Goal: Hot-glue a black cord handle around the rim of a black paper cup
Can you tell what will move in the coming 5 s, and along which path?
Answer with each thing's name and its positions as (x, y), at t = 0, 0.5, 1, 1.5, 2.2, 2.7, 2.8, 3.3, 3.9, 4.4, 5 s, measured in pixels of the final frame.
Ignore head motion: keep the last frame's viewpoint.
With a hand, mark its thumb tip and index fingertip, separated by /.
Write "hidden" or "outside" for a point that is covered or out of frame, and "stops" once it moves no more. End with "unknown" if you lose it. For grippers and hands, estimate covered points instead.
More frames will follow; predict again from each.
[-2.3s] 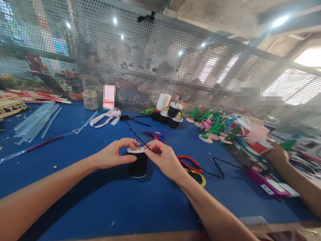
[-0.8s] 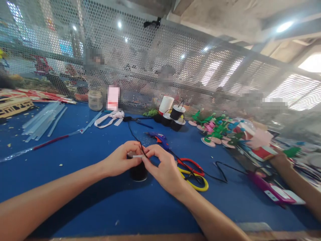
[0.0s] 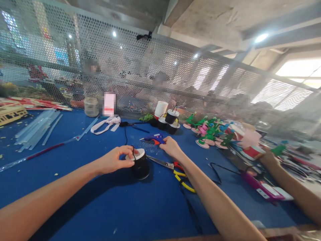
black paper cup with white rim: (140, 164) (139, 157) (137, 157) stops
blue hot glue gun: (156, 139) (163, 150) (158, 160) (160, 158) (162, 156) (157, 162) (161, 159) (163, 155) (163, 154) (158, 161) (163, 154)
left hand: (134, 163)/(130, 164) (134, 155)/(129, 157) stops
right hand: (161, 144)/(160, 141) (156, 158)/(156, 161) (153, 165)/(158, 170) (155, 163)/(157, 168) (155, 162)/(155, 164) (153, 167)/(153, 168) (155, 165)/(153, 164) (156, 162)/(159, 168) (156, 161)/(159, 166) (153, 168)/(154, 170) (157, 160)/(161, 166)

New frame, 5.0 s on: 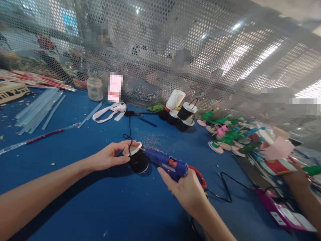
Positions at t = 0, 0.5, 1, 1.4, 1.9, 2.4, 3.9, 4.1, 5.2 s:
blue hot glue gun: (168, 164) (169, 163) (169, 162) (169, 159) (169, 158) (168, 158) (161, 134) (167, 138) (167, 138)
black cord: (130, 135) (131, 134) (130, 134) (131, 134) (131, 134) (131, 134) (132, 131) (133, 131) (140, 133)
right hand: (159, 168)/(162, 174) (159, 167)/(162, 174) (159, 169)/(164, 177) (160, 163)/(168, 176) (160, 163)/(168, 175) (159, 163)/(168, 176) (159, 132)/(162, 138) (145, 131)/(144, 143) (149, 148)/(152, 149)

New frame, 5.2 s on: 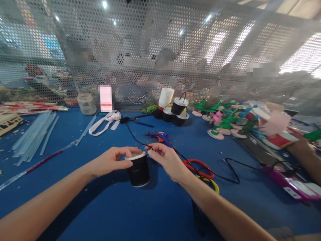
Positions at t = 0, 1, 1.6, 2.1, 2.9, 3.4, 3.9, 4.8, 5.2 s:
black paper cup with white rim: (138, 169) (139, 171) (139, 171) (142, 164) (142, 166) (138, 158) (139, 160) stops
blue hot glue gun: (160, 138) (160, 138) (160, 138) (160, 138) (164, 134) (171, 149) (162, 165) (163, 165) (165, 164)
black cord: (136, 139) (135, 141) (135, 141) (131, 140) (132, 140) (128, 137) (128, 139) stops
left hand: (133, 163)/(128, 166) (141, 166)/(138, 168) (142, 162)/(137, 166) (140, 161)/(135, 162) (138, 165)/(133, 168) (134, 156)/(129, 158) (134, 156)/(129, 160) stops
right hand: (148, 152)/(151, 153) (146, 159)/(149, 163) (144, 160)/(147, 163) (173, 128)/(175, 136) (162, 143)/(162, 137) (163, 156)/(161, 158) (158, 167)/(157, 170) (159, 168)/(160, 174) (160, 168)/(161, 174)

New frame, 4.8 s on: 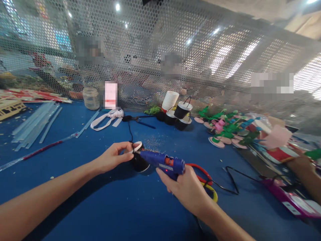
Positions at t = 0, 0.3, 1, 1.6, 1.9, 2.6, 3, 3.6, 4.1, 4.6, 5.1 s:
black paper cup with white rim: (140, 157) (140, 157) (140, 157) (140, 158) (140, 157) (141, 158) (141, 158) (141, 158) (138, 157) (138, 164) (138, 168)
blue hot glue gun: (166, 163) (167, 161) (165, 164) (170, 156) (170, 155) (170, 158) (170, 151) (172, 148) (163, 136) (165, 141) (165, 141)
black cord: (132, 136) (132, 136) (132, 136) (132, 136) (133, 135) (133, 135) (133, 135) (132, 135) (131, 137) (132, 134) (140, 138)
left hand: (135, 154)/(127, 156) (135, 154)/(128, 157) (136, 154)/(128, 157) (136, 156)/(127, 157) (136, 156)/(127, 157) (137, 156)/(127, 158) (136, 156)/(128, 158) (136, 156)/(128, 157) (132, 161)/(130, 164) (133, 168)/(133, 171) (137, 159)/(131, 161)
right hand: (160, 167)/(160, 173) (160, 166)/(161, 173) (157, 169)/(158, 174) (160, 163)/(170, 176) (161, 163)/(171, 176) (160, 165)/(168, 176) (162, 157)/(169, 172) (164, 157)/(168, 165) (162, 136)/(165, 145) (137, 145)/(137, 159) (149, 150)/(154, 155)

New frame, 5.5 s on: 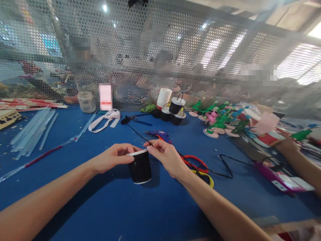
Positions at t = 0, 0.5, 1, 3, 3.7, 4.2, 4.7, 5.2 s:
black paper cup with white rim: (140, 167) (140, 167) (139, 167) (123, 129) (131, 151) (143, 171) (143, 168) (141, 163)
blue hot glue gun: (161, 137) (161, 137) (161, 137) (161, 137) (161, 137) (161, 137) (161, 136) (172, 131)
black cord: (139, 135) (139, 137) (137, 138) (126, 119) (126, 125) (132, 141) (131, 140) (129, 139)
left hand: (135, 158)/(132, 160) (133, 157)/(133, 159) (139, 161)/(139, 156) (137, 137)/(138, 135) (135, 143)/(135, 145) (139, 160)/(136, 163) (138, 166)/(135, 169) (136, 162)/(133, 166)

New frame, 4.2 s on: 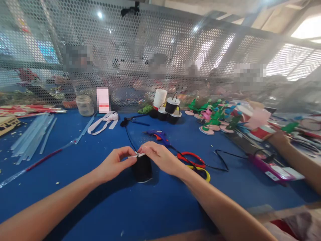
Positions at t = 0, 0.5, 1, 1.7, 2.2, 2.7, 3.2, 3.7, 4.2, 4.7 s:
black paper cup with white rim: (141, 167) (142, 166) (140, 161) (138, 156) (138, 157) (138, 157) (138, 157) (137, 156) (137, 156) (134, 154)
blue hot glue gun: (160, 136) (159, 135) (168, 128) (161, 153) (160, 156) (163, 152) (163, 151) (163, 148) (164, 150) (164, 129)
black cord: (130, 140) (130, 139) (127, 139) (126, 138) (126, 138) (127, 138) (127, 138) (127, 138) (128, 137) (125, 136)
left hand: (138, 157)/(135, 160) (137, 164)/(135, 167) (135, 160)/(133, 164) (133, 155)/(130, 160) (133, 156)/(130, 161) (131, 157)/(128, 160) stops
right hand: (142, 148)/(139, 157) (161, 140)/(163, 141) (162, 139)/(162, 140) (154, 162)/(155, 162) (154, 162)/(156, 165) (156, 160)/(160, 165) (155, 159)/(163, 164) (157, 157)/(167, 166) (156, 157)/(165, 166) (162, 135)/(165, 139)

